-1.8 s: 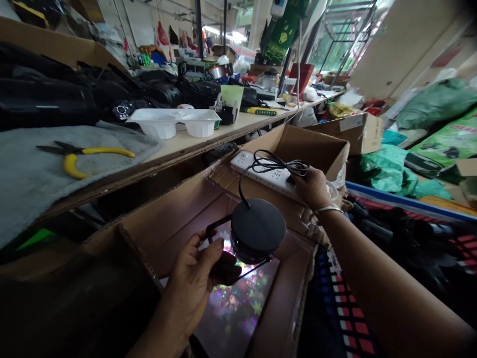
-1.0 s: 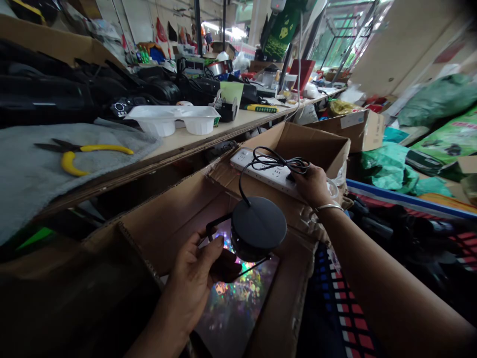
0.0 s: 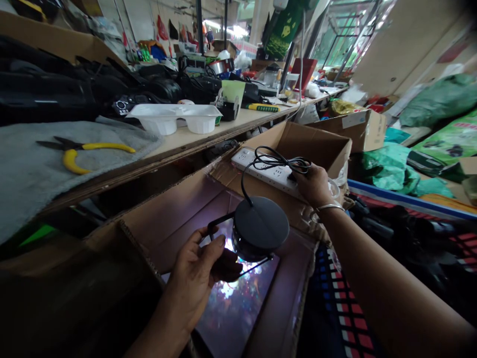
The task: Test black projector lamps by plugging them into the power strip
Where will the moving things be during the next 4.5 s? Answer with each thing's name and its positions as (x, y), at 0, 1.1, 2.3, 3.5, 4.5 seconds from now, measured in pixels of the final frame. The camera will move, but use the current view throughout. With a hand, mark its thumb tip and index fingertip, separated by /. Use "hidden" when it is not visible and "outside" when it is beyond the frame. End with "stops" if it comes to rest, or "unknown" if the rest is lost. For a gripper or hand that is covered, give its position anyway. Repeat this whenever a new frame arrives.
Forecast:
right hand: (293, 166)/(291, 171) (292, 166)/(291, 172) (292, 166)/(290, 169) (294, 165)/(291, 170) (338, 174)/(324, 175)

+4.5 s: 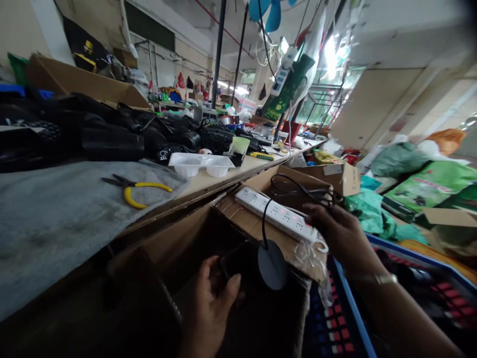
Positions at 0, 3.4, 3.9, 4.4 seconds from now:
black projector lamp with cord: (257, 266) hidden outside outside

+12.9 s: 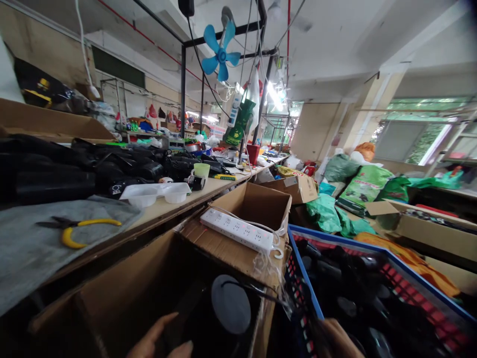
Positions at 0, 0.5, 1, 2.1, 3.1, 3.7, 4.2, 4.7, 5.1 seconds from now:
black projector lamp with cord: hidden (212, 283) (207, 284) (205, 271) (204, 269) stops

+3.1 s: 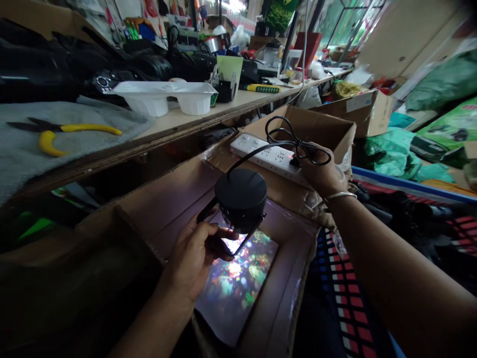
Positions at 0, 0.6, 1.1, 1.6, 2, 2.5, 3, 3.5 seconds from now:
left hand: (220, 227)/(219, 221) (218, 224)/(215, 207) (219, 223)/(218, 207) (221, 224)/(219, 208) (221, 223)/(217, 208) (219, 225)/(219, 219) (219, 226)/(217, 212) (217, 222)/(217, 211)

